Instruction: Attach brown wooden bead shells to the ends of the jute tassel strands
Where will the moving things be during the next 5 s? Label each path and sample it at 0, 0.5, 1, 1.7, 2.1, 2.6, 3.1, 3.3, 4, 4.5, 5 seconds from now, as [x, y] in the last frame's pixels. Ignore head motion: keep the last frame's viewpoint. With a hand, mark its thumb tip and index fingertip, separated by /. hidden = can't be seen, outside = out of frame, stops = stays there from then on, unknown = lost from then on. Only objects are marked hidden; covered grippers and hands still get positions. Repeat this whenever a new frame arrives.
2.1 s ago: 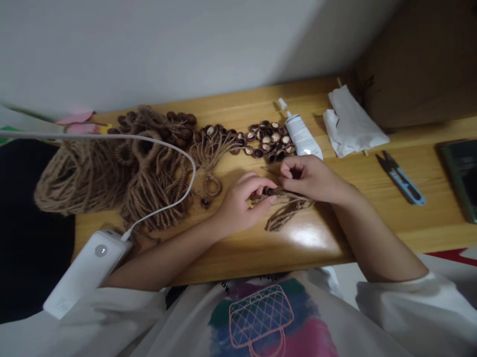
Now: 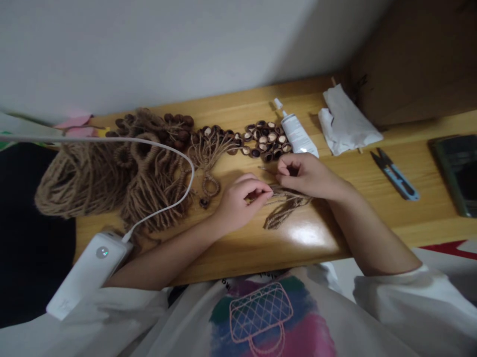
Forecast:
plain jute tassel with loop: [294, 199] [307, 195] stops
blue thread snips: [395, 175] [391, 172] [399, 176] [292, 231] [290, 232] [285, 231] [284, 223] [283, 222] stops
right hand: [278, 181]/[288, 179] [397, 173]/[408, 163] [400, 186]/[402, 190] [293, 219]/[277, 238] [290, 217]/[276, 237] [286, 210]/[273, 234] [286, 203]/[272, 227] stops

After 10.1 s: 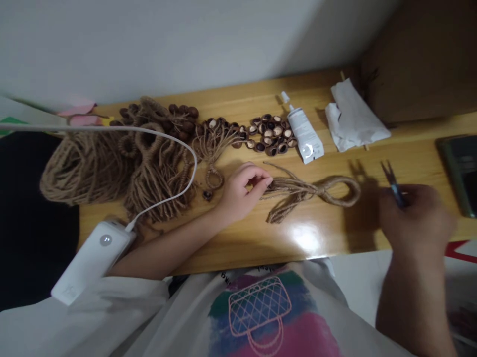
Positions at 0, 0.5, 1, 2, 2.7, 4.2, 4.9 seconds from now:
plain jute tassel with loop: [311, 190] [311, 191] [302, 190] [300, 191] [300, 192] [310, 191] [312, 191]
blue thread snips: [394, 185] [379, 183] [382, 187] stops
right hand: [385, 188]/[388, 196] [363, 181]/[371, 171] [285, 176]/[280, 173] [278, 181]/[273, 182] [279, 182]/[275, 184] unknown

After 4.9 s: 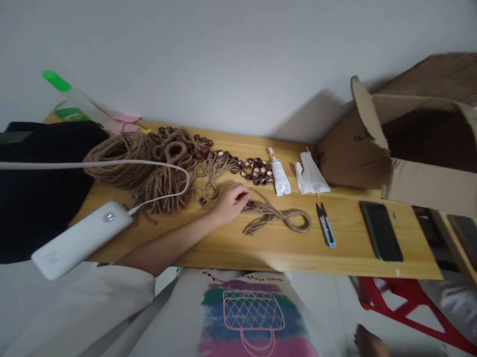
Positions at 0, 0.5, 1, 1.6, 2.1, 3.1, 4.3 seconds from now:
jute tassel with bead shells: [214, 171] [214, 171] [214, 171] [214, 171] [214, 171] [218, 168] [232, 173]
left hand: [249, 195]/[250, 199] [244, 196]/[249, 194] [256, 205]/[256, 191] [253, 202]/[253, 192] [208, 202]/[201, 200] [198, 186]/[199, 164] [176, 239]/[183, 231]

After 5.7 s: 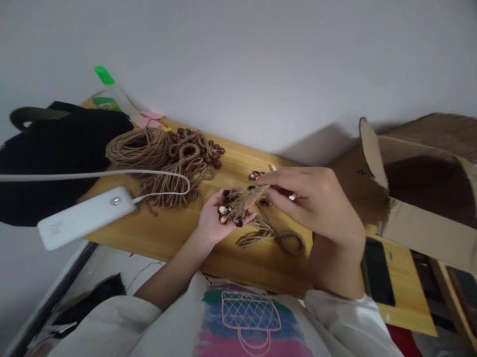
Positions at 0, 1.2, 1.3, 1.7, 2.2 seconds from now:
jute tassel with bead shells: [241, 204] [238, 204] [231, 210] [244, 248] [256, 248]
left hand: [226, 191]/[236, 190] [225, 188]/[244, 204] [221, 190]/[240, 204] [229, 212]/[253, 232] [245, 217]/[267, 234]
right hand: [270, 188]/[257, 190] [261, 188]/[244, 188] [255, 196]/[237, 196] [275, 256]/[251, 255] [298, 272]/[275, 260]

